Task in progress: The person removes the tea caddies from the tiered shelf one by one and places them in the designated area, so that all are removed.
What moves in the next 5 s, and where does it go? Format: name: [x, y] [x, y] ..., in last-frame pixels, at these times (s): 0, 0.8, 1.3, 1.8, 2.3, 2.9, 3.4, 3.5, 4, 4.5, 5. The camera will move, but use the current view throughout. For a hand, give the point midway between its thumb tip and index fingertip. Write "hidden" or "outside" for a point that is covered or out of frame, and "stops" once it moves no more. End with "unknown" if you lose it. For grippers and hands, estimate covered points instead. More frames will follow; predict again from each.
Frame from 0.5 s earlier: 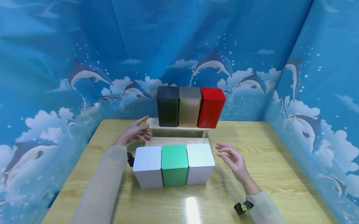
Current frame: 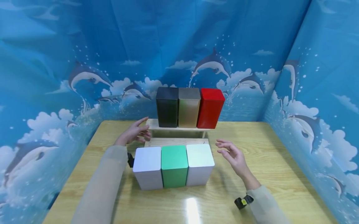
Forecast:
red tea caddy: [210, 108] [210, 108] [210, 108] [210, 108] [210, 108] [209, 109] [210, 110] [210, 110] [214, 113] [217, 116] [217, 119]
right hand: [220, 149] [226, 125] [226, 112] [224, 103] [221, 97] [216, 97] [216, 98] [218, 99] [224, 103] [230, 107] [232, 111]

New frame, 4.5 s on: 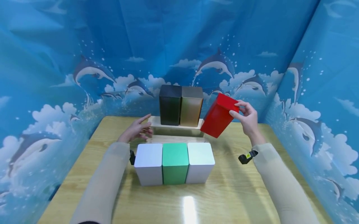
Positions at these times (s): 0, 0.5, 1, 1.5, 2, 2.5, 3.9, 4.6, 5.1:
red tea caddy: [219, 116] [220, 118] [223, 124] [228, 135] [230, 145] [230, 152] [224, 163] stops
right hand: [233, 107] [234, 111] [239, 117] [242, 129] [241, 138] [241, 146] [234, 159] [234, 157] [235, 151]

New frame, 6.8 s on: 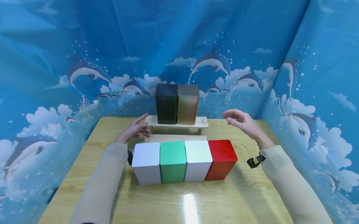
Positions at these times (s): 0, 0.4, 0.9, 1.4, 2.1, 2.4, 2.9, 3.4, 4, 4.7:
gold tea caddy: [188, 105] [188, 105] [188, 105] [188, 105] [188, 104] [188, 104] [190, 106] [197, 107] [207, 107] [217, 112]
right hand: [225, 117] [216, 111] [206, 100] [196, 92] [194, 93] [194, 93] [196, 94] [204, 93] [216, 94] [230, 100]

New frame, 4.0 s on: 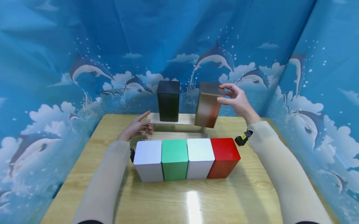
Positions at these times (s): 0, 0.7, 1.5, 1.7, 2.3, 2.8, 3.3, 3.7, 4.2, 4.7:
gold tea caddy: [209, 105] [221, 110] [239, 120] [242, 123] [252, 136] [254, 147] [254, 157] [256, 161] stops
right hand: [219, 92] [234, 97] [252, 113] [255, 116] [262, 130] [263, 140] [262, 149] [262, 153] [261, 156] [259, 154]

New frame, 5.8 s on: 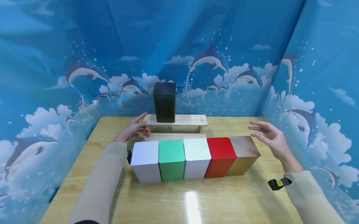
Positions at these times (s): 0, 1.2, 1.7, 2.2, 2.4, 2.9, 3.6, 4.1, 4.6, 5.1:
right hand: [254, 129] [217, 113] [200, 107] [188, 98] [184, 94] [177, 90] [169, 90] [168, 91] [170, 90] [174, 91]

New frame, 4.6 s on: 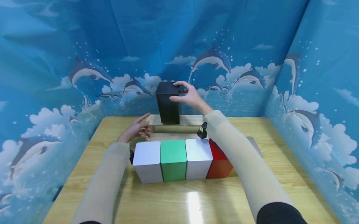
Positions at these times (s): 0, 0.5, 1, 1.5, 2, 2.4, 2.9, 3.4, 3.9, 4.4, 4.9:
black tea caddy: [168, 103] [171, 104] [177, 107] [184, 111] [194, 109] [204, 108] [216, 107] [229, 108] [243, 113] [258, 115] [273, 120]
right hand: [172, 90] [176, 91] [183, 94] [190, 98] [202, 96] [214, 96] [229, 96] [246, 98] [261, 107] [277, 112] [294, 119]

